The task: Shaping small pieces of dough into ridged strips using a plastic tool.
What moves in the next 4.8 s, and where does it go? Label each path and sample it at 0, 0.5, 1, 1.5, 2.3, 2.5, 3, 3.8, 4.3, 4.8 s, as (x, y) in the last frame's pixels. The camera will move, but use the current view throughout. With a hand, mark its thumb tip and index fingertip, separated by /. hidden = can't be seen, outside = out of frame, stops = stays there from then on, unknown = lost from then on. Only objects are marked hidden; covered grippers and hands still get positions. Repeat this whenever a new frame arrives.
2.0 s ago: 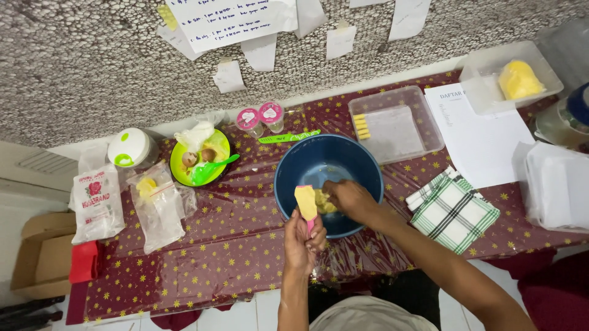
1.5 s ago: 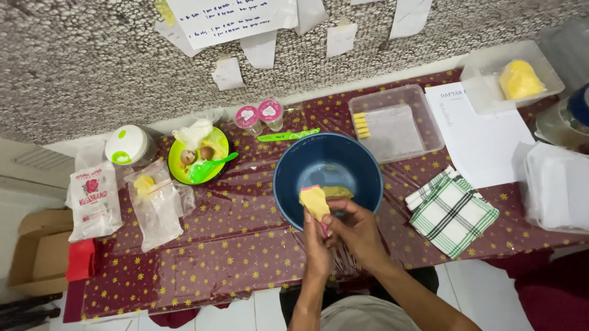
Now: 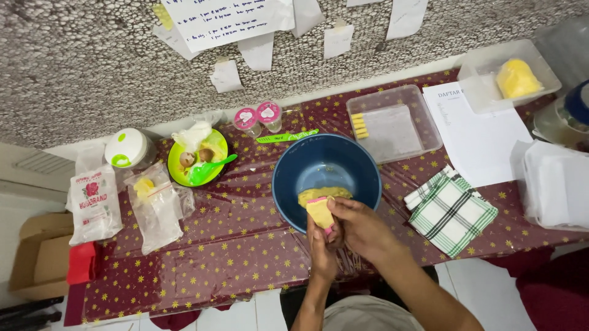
pink plastic shaping tool coated with yellow dough: (321, 214) (290, 208) (309, 207) (316, 209) (305, 209) (292, 209) (295, 204) (334, 213) (331, 217) (294, 204)
left hand: (317, 230)/(330, 209) (278, 214)/(305, 228) (292, 209)/(318, 218) (307, 217)/(328, 207) (291, 218)/(316, 220) (280, 216)/(305, 211) (281, 209)/(308, 227) (326, 219)/(338, 220) (336, 229)/(325, 227) (283, 213)/(296, 220)
right hand: (328, 202)/(321, 205) (324, 190)/(324, 185) (326, 198)/(314, 185) (327, 200)/(324, 205) (331, 176)/(332, 177) (322, 186)/(327, 187) (331, 206)/(324, 196) (336, 211)/(330, 207) (337, 212)/(335, 210) (329, 192)/(330, 185)

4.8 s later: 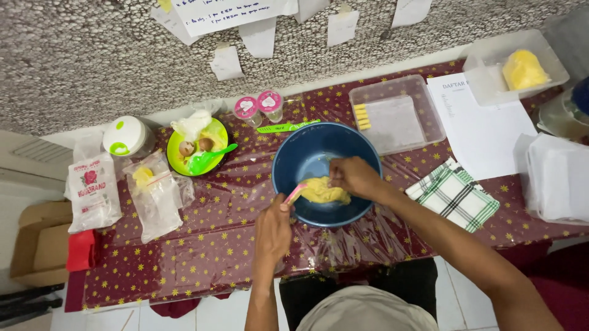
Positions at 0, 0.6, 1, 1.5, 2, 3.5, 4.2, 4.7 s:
pink plastic shaping tool coated with yellow dough: (294, 196) (310, 201) (327, 201) (334, 205) (333, 210) (339, 208) (335, 204) (334, 206)
left hand: (282, 205)/(295, 212) (294, 205)/(312, 218) (318, 208)/(329, 217) (323, 207)/(337, 223) (324, 210)/(342, 221) (321, 211)/(351, 227) (314, 218)/(337, 194) (312, 222)/(335, 197)
right hand: (329, 184)/(329, 177) (332, 186)/(318, 177) (319, 211)/(315, 207) (328, 202)/(320, 186) (329, 197)/(319, 195) (348, 191)/(329, 180) (348, 199)/(329, 185) (344, 207)/(335, 186)

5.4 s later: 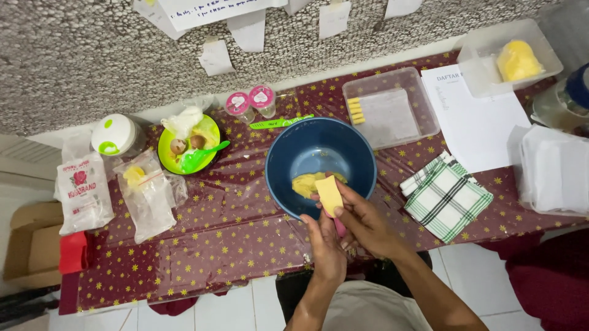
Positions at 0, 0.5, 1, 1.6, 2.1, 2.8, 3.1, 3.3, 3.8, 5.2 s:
pink plastic shaping tool coated with yellow dough: (330, 200) (337, 200) (336, 199) (337, 204) (342, 207) (346, 207) (348, 208) (349, 208) (347, 214) (337, 211)
left hand: (303, 217)/(336, 189) (306, 221)/(337, 193) (302, 217)/(346, 194) (324, 207)/(351, 214) (328, 209)/(346, 231) (316, 217)/(352, 198) (322, 221)/(355, 202) (323, 221)/(354, 202) (327, 223)/(359, 205) (309, 216)/(341, 195)
right hand: (336, 212)/(331, 178) (334, 209)/(329, 182) (334, 214)/(332, 180) (344, 213)/(334, 177) (349, 206)/(333, 174) (350, 197)/(333, 180) (343, 203)/(333, 188) (342, 201)/(334, 190) (348, 196)/(336, 193) (343, 218)/(327, 198)

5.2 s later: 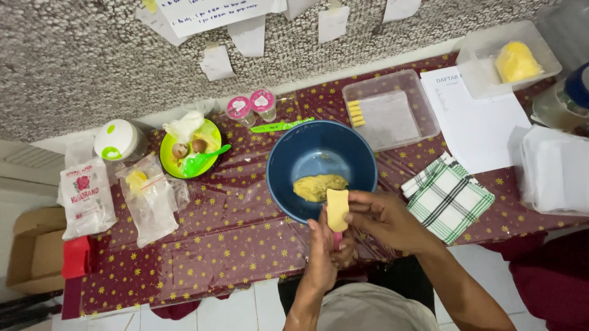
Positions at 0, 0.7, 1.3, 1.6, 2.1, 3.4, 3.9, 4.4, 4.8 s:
pink plastic shaping tool coated with yellow dough: (338, 213) (343, 214) (347, 217) (346, 217) (345, 219) (294, 210) (315, 211) (326, 215) (328, 218)
left hand: (310, 219)/(342, 198) (316, 224)/(351, 213) (322, 224)/(351, 210) (325, 227)/(348, 227) (323, 234)/(345, 232) (269, 221)/(305, 219) (291, 220)/(328, 217) (289, 211)/(337, 236) (292, 214)/(340, 229)
right hand: (344, 220)/(328, 201) (343, 212)/(330, 185) (340, 202)/(334, 203) (346, 195)/(336, 193) (344, 198)/(341, 198) (331, 190)/(320, 190) (324, 198)/(312, 186) (332, 232)/(313, 189) (335, 229)/(318, 193)

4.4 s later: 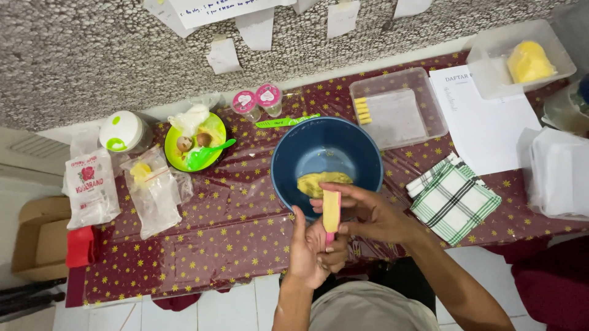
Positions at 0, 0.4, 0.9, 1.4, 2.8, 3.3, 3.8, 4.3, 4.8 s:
pink plastic shaping tool coated with yellow dough: (331, 213) (334, 216) (336, 218) (333, 212) (340, 211) (348, 204) (347, 205) (350, 212) (348, 213)
left hand: (294, 208)/(341, 234) (297, 210)/(345, 227) (303, 220)/(349, 202) (309, 227)/(333, 195) (313, 237)/(342, 194) (324, 244)/(346, 197) (328, 245)/(342, 195) (327, 243)/(346, 196) (325, 240)/(356, 203)
right hand: (338, 230)/(319, 186) (340, 227)/(324, 191) (343, 209)/(331, 193) (338, 221)/(334, 179) (345, 203)/(328, 186) (340, 209)/(348, 171) (341, 204)/(341, 185) (343, 200)/(338, 194) (344, 194)/(336, 194)

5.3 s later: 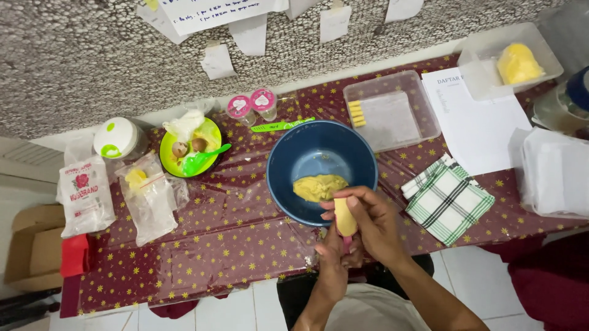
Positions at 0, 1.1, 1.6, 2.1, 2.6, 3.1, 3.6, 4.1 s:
left hand: (315, 246)/(351, 203) (302, 230)/(348, 203) (296, 227)/(352, 204) (303, 231)/(359, 211) (307, 229)/(352, 201) (307, 230)/(358, 207) (306, 225)/(361, 224) (333, 223)/(354, 232)
right hand: (350, 200)/(333, 197) (331, 222)/(321, 202) (339, 226)/(326, 193) (350, 218)/(331, 196) (351, 208)/(334, 181) (338, 226)/(338, 183) (347, 227)/(341, 179) (346, 220)/(343, 197)

